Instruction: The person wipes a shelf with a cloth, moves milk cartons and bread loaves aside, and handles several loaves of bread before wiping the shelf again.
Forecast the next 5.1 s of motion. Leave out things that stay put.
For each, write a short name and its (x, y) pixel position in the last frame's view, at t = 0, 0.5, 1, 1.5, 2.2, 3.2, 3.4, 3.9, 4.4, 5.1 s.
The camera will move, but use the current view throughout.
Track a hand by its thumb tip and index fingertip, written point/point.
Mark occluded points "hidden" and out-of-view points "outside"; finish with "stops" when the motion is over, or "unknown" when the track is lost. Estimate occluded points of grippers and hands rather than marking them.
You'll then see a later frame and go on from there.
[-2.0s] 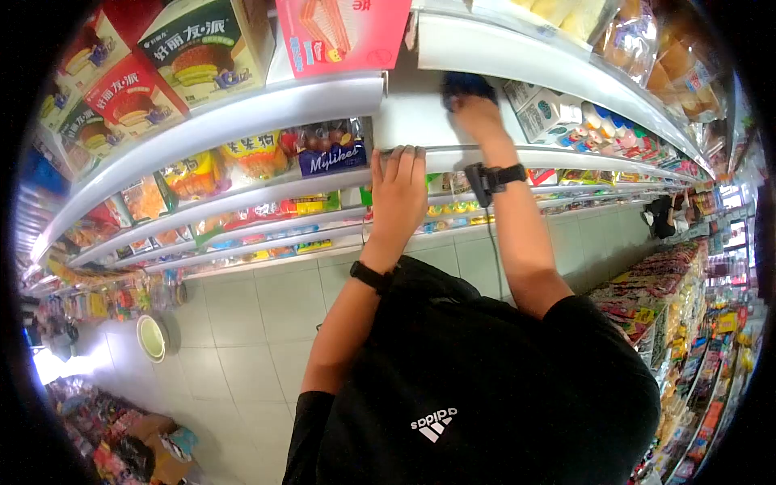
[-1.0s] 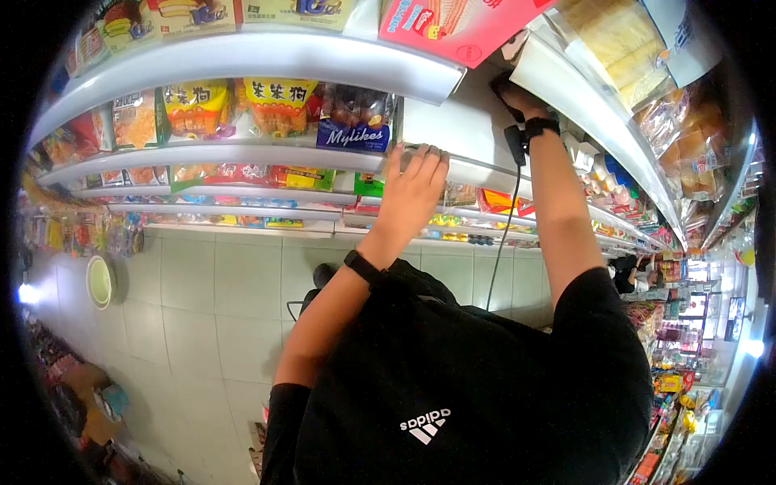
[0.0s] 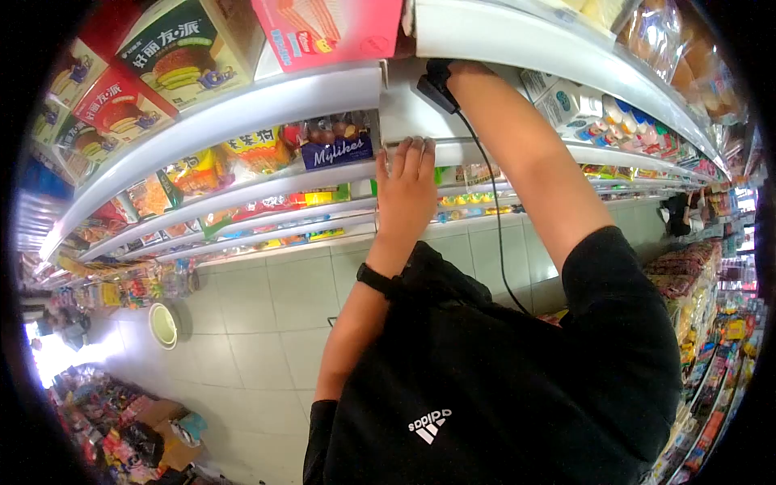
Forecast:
blue and gray cleaning cloth: (443, 81) (413, 104) (447, 59) hidden hidden (490, 113) (436, 122) (476, 113) (429, 83) (476, 93)
left hand: (424, 169)/(430, 137) (423, 172)/(427, 139) (425, 168)/(425, 138) (426, 172)/(422, 144) (418, 172)/(425, 139) (419, 182)/(427, 144) (385, 203)/(392, 163) (394, 188)/(388, 143) (401, 175)/(399, 138) (409, 174)/(406, 138)

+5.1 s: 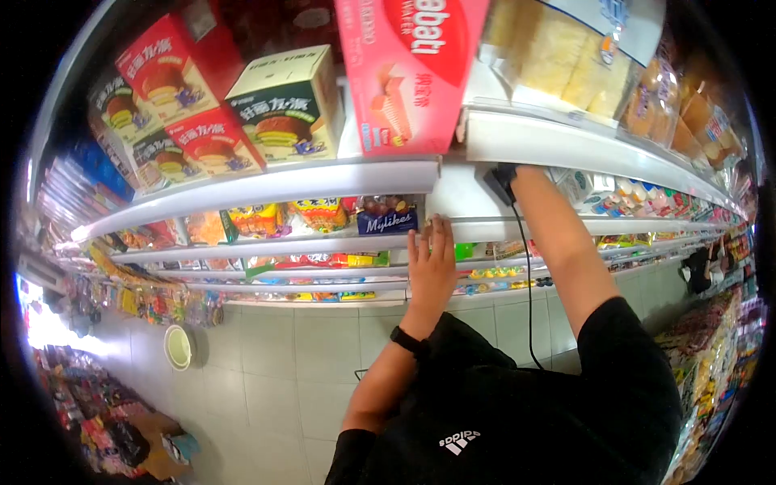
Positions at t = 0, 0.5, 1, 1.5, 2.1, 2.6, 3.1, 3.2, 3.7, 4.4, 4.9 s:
blue and gray cleaning cloth: (501, 177) (525, 183) hidden hidden (517, 154) hidden hidden hidden (465, 176) (497, 200) (487, 203)
left hand: (444, 248)/(443, 217) (465, 241)/(466, 208) (464, 238)/(460, 211) (465, 239)/(463, 213) (464, 238)/(462, 214) (459, 240)/(461, 214) (457, 243)/(460, 214) (458, 241)/(459, 213) (461, 246)/(464, 215) (466, 241)/(462, 211) (461, 228)/(458, 210)
right hand: (440, 144)/(447, 114) (504, 193)/(518, 172) (508, 111)/(521, 96) (437, 145)/(436, 134) (499, 161)/(508, 146) (483, 127)/(494, 112) (502, 109)/(515, 98) (501, 105)/(513, 96) (446, 192)/(449, 176) (487, 197)/(490, 178) (485, 209)/(492, 202)

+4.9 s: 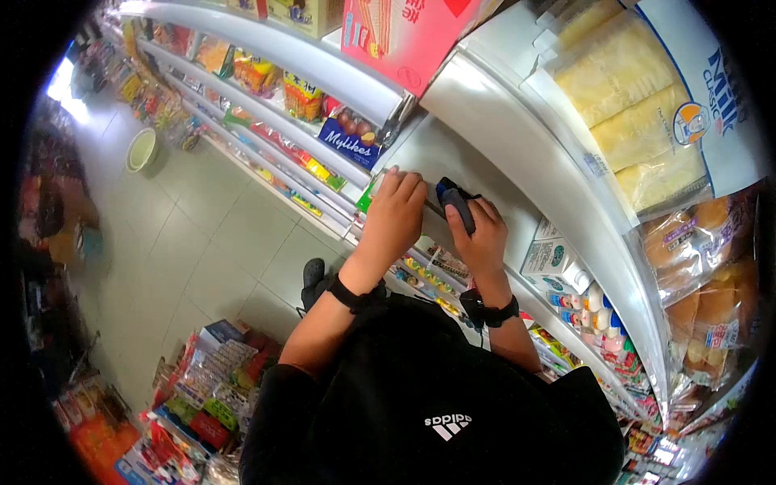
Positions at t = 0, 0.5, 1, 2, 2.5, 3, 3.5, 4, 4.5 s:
blue and gray cleaning cloth: (456, 201) (451, 207) (450, 208) (400, 225) (439, 168) (484, 232) (453, 197) (436, 184) (469, 228)
left hand: (413, 203)/(423, 184) (415, 212)/(425, 194) (413, 213)/(424, 187) (408, 235)/(408, 198) (448, 181)/(458, 162) (491, 253)/(490, 238) (468, 209)/(454, 201) (454, 201)/(440, 191) (469, 255)/(475, 235)
right hand: (448, 205)/(462, 205) (440, 216)/(454, 206) (440, 219)/(453, 206) (413, 220)/(404, 197) (434, 297)/(427, 281) (479, 299)/(474, 295) (502, 306)/(499, 302) (504, 311)/(500, 306) (493, 304)/(489, 298)

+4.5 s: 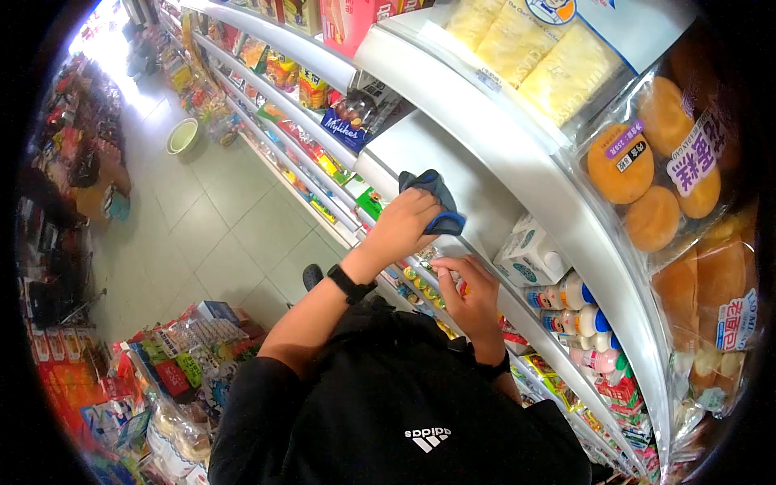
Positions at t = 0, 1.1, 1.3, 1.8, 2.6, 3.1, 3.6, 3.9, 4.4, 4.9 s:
blue and gray cleaning cloth: (433, 201) (397, 230) (394, 250) (398, 289) (372, 257) (383, 273) (387, 290) (368, 271) (461, 246) (420, 154)
left hand: (432, 229)/(439, 208) (386, 238)/(406, 242) (366, 240)/(389, 251) (395, 287)/(408, 247) (395, 293)/(393, 258) (384, 291)/(384, 263) (374, 285)/(382, 273) (329, 242)/(332, 234) (395, 287)/(394, 282) (365, 168)/(371, 143)
right hand: (443, 268)/(438, 260) (404, 251)/(412, 233) (437, 252)/(436, 245) (408, 279)/(402, 269) (400, 284)/(399, 244) (388, 309)/(389, 257) (391, 312)/(386, 275) (394, 316)/(395, 264) (442, 251)/(449, 235) (379, 172)/(401, 160)

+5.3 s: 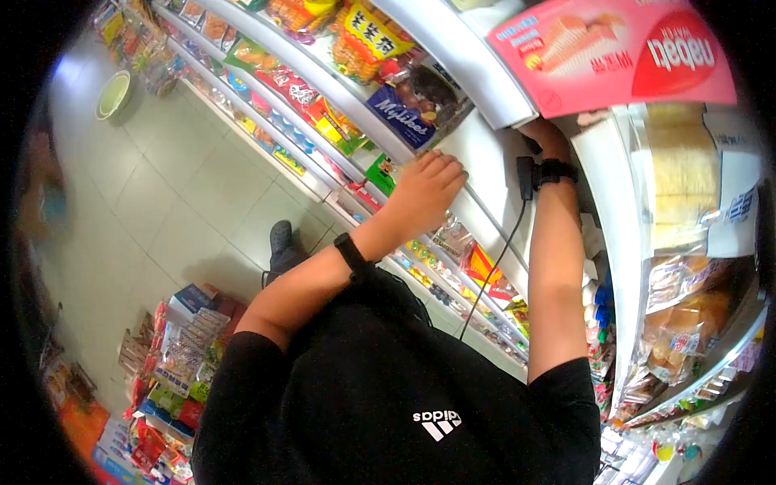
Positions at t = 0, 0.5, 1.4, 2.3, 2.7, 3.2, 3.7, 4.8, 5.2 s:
blue and gray cleaning cloth: hidden hidden (551, 157) (494, 169) (544, 168) (491, 195) (405, 268) outside outside
left hand: (448, 191)/(464, 170) (443, 193)/(462, 173) (443, 191)/(463, 173) (444, 192)/(464, 174) (444, 190)/(460, 175) (447, 194)/(462, 175) (382, 301)/(390, 270) outside outside
right hand: (509, 91)/(529, 71) (496, 102)/(502, 93) (541, 136)/(550, 138) (483, 172)/(479, 161) (529, 141)/(539, 137) (478, 203)/(485, 212) (421, 310)/(407, 289) outside outside

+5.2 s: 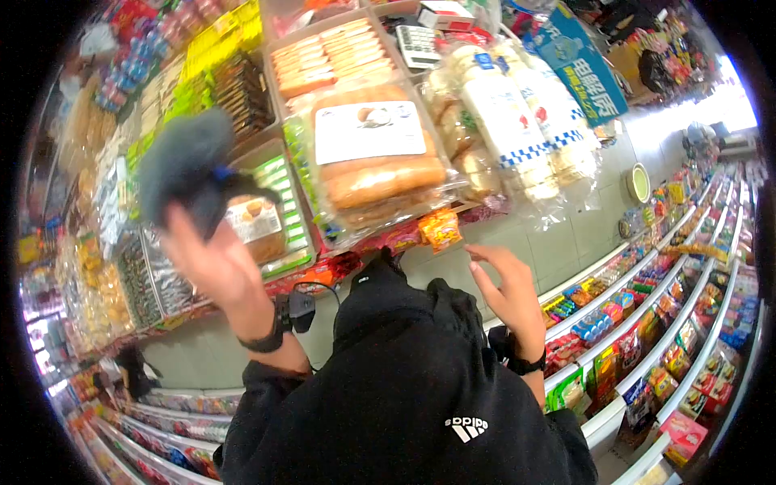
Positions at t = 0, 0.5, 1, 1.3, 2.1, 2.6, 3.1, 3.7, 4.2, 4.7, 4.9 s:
blue and gray cleaning cloth: (192, 170) (281, 140) (281, 140) (281, 140) (281, 140) hidden hidden hidden hidden hidden hidden
bagged plain bread loaf: (252, 228) (252, 228) (261, 223) (264, 223) (208, 216) (301, 199) (611, 359) (621, 390) (646, 374) (656, 363) (650, 367)
bagged raisin bread loaf: (373, 143) (373, 143) (373, 143) (373, 143) (361, 140) (499, 121) (647, 309) (634, 429) (623, 441) (620, 439) (613, 440)
left hand: (162, 209)/(166, 177) (231, 211)/(210, 220) (256, 213)/(238, 219) (263, 215)/(237, 215) (202, 226)/(182, 216) (251, 239)/(241, 194) (576, 370)/(601, 309) (613, 379)/(626, 357) (642, 358)/(649, 355) (655, 347)/(657, 351) (650, 349)/(651, 355)
right hand: (476, 263)/(472, 244) (423, 265)/(414, 244) (445, 259)/(440, 242) (458, 219)/(472, 186) (397, 185)/(377, 126) (539, 169)/(531, 145) (630, 359)/(640, 337) (615, 431)/(629, 442) (611, 442)/(621, 453) (615, 441)/(614, 452) (609, 436)/(608, 453)

